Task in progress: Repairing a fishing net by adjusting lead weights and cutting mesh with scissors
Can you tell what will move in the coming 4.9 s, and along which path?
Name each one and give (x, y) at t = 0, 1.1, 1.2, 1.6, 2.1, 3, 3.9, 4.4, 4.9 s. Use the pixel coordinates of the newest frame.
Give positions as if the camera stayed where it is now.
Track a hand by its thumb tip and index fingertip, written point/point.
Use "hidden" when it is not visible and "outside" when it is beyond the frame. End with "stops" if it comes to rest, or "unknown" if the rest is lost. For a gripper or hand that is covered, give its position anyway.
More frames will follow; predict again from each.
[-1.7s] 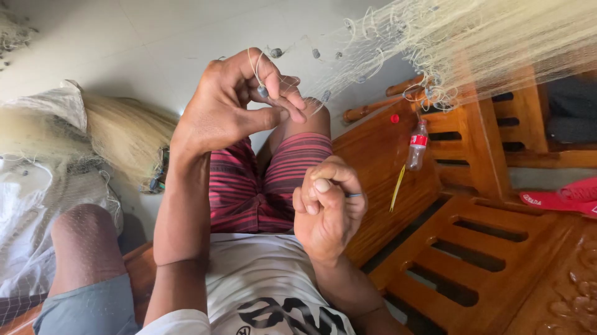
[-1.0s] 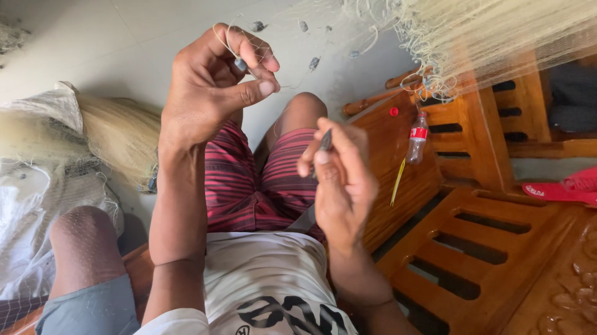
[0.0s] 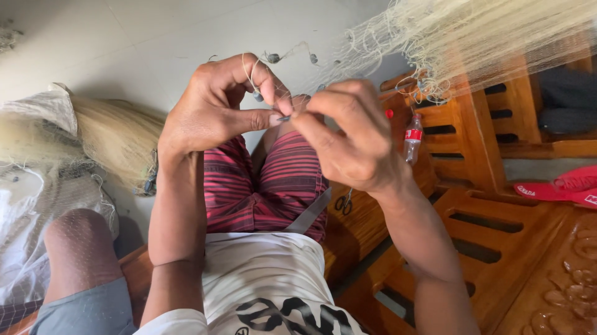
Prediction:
black netting needle: (312, 114) hidden hidden (318, 122) (318, 131) (317, 140) (321, 152) (310, 154) (302, 157)
pale fishing net with lead weights: (455, 42) (465, 49) (465, 44) (465, 42) (457, 44) (451, 40) (449, 44) (446, 42) (442, 46)
left hand: (287, 119)/(269, 102) (286, 123)/(267, 97) (279, 114)/(259, 92) (284, 110)/(263, 91) (284, 111)/(261, 94) (287, 112)/(266, 97) (288, 118)/(271, 99) (285, 119)/(263, 94) (285, 117)/(265, 97)
right hand: (290, 117)/(294, 107) (169, 267)/(144, 260) (199, 251)/(184, 246) (320, 126)/(320, 115) (314, 130)/(316, 123) (311, 139)/(309, 128) (305, 152)/(304, 147) (297, 152)/(294, 148) (291, 151)/(284, 153)

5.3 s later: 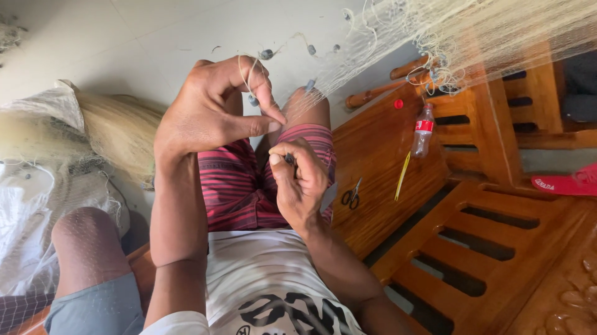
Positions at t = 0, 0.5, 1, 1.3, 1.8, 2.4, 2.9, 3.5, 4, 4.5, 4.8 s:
black netting needle: (290, 159) (287, 170) (319, 163) (332, 153) (317, 190) (359, 134) (305, 129) (285, 129) (356, 157) (310, 132) (311, 131)
pale fishing net with lead weights: (451, 35) (458, 36) (467, 36) (468, 32) (482, 34) (502, 36) (492, 35) (482, 37) (494, 31) (503, 38) (507, 42)
left hand: (285, 123)/(272, 112) (281, 133)/(272, 122) (278, 118)/(253, 106) (265, 109)/(235, 92) (283, 132)/(255, 104) (280, 111)/(248, 106) (283, 113)/(254, 104) (287, 111)/(270, 107) (287, 106)/(258, 101) (288, 112)/(261, 103) (289, 112)/(262, 104)
right hand: (277, 153)/(274, 153) (274, 163)/(270, 164) (303, 162)/(299, 159) (312, 154)/(310, 152) (302, 192)/(293, 182) (355, 144)/(352, 114) (322, 137)/(314, 120) (284, 138)/(285, 112) (367, 162)/(357, 145) (320, 138)/(314, 122) (322, 135)/(316, 124)

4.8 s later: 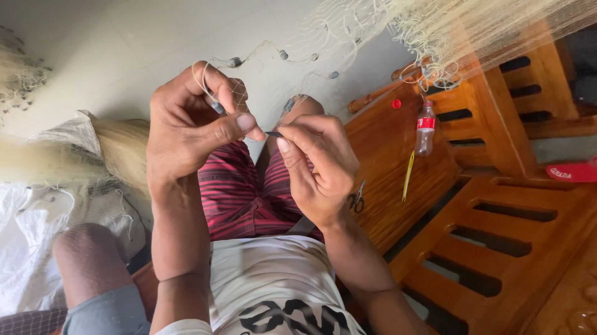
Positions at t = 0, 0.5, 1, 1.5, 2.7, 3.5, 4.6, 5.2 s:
black netting needle: (277, 135) (277, 135) (277, 140) (280, 138) (276, 138) (280, 138) (302, 117) (309, 133)
pale fishing net with lead weights: (450, 32) (447, 29) (445, 29) (447, 29) (441, 30) (438, 33) (475, 0) outside
left hand: (256, 119)/(229, 113) (258, 121)/(233, 113) (257, 121)/(228, 113) (252, 120)/(230, 113) (258, 126)/(230, 118) (262, 129)/(234, 122) (288, 100)/(272, 96) (283, 100)/(267, 86)
right hand: (287, 138)/(282, 128) (286, 137)/(285, 126) (287, 144)/(284, 134) (290, 142)/(288, 132) (285, 141)/(283, 131) (288, 145)/(312, 128) (288, 141)/(291, 126) (311, 118)/(311, 109)

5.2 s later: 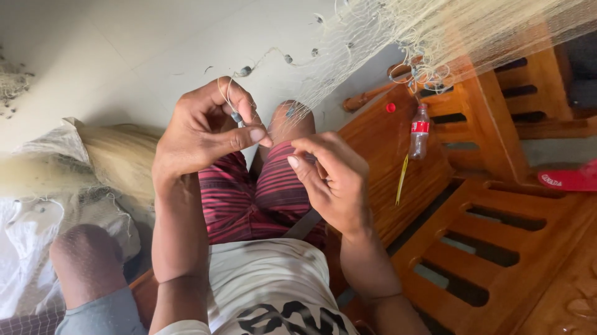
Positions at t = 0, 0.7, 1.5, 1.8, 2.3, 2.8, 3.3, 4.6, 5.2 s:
black netting needle: (291, 172) (299, 177) (285, 214) (277, 224) (335, 157) (271, 169) (270, 172) (208, 239) outside
pale fishing net with lead weights: (446, 35) (439, 33) (422, 39) (419, 42) (432, 47) (424, 61) (427, 73) (423, 67) (444, 74)
left hand: (265, 135)/(248, 122) (260, 137)/(238, 124) (260, 155)/(239, 147) (262, 172)/(240, 161) (234, 132)/(206, 113) (245, 152)/(215, 137) (242, 163)/(201, 147) (238, 170)/(212, 152) (235, 166)/(195, 149)
right hand: (294, 156)/(293, 146) (281, 176)/(278, 175) (269, 206)/(263, 202) (261, 210)/(254, 204) (328, 169)/(328, 127) (279, 177)/(272, 161) (289, 182)/(275, 167) (193, 250)/(193, 266) outside

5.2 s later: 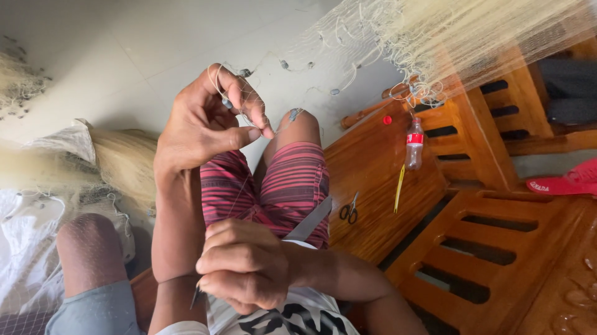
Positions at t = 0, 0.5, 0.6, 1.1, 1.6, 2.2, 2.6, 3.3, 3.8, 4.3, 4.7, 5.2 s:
black netting needle: (197, 290) (170, 136) (161, 84) (300, 118) (286, 130) (328, 149) (317, 141) (317, 119) (310, 126) (305, 146) (321, 135) (324, 134)
pale fishing net with lead weights: (446, 43) (450, 41) (452, 37) (434, 33) (423, 31) (471, 4) (476, 8) (462, 7) outside outside outside outside
left hand: (262, 131)/(233, 108) (264, 136)/(242, 111) (258, 119)/(241, 110) (256, 112)/(232, 96) (256, 118)/(232, 101) (259, 132)/(230, 107) (261, 127)/(236, 101) (264, 136)/(246, 105) (261, 130)/(238, 100) (265, 141)/(250, 104) (275, 149)/(262, 117) (273, 148)/(256, 116)
right hand: (218, 284)/(205, 281) (137, 145)/(126, 120) (126, 91)/(119, 74) (286, 115)/(287, 118) (282, 138)/(277, 123) (340, 161)/(340, 154) (303, 146)/(304, 125) (297, 129)/(292, 129) (290, 138)/(285, 139) (282, 156)/(277, 156) (301, 147)/(294, 146) (305, 146)/(300, 145)

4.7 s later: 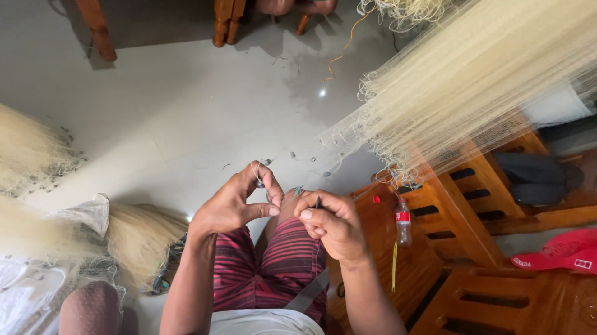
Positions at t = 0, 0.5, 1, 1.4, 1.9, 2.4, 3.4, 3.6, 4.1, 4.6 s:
black netting needle: (318, 203) (320, 203) (292, 232) (286, 241) (313, 228) (292, 227) (307, 211) (304, 208) (298, 214) (314, 236)
pale fishing net with lead weights: (448, 97) (442, 95) (456, 99) (453, 109) (449, 110) (448, 112) (440, 118) (438, 118) (431, 117) (430, 118)
left hand: (282, 214)/(273, 190) (281, 213)/(269, 188) (274, 199)/(259, 179) (279, 209)/(267, 188) (282, 217)/(271, 200) (283, 221)/(271, 197) (280, 205)/(269, 190) (281, 207)/(271, 192) (285, 214)/(277, 195) (287, 203)/(274, 189)
right hand: (303, 212)/(297, 211) (305, 212)/(302, 212) (277, 233)/(272, 228) (276, 235)/(271, 238) (298, 231)/(294, 231) (283, 229)/(278, 227) (313, 213)/(307, 205) (311, 210)/(306, 206) (306, 215)/(305, 208) (320, 261)/(312, 260)

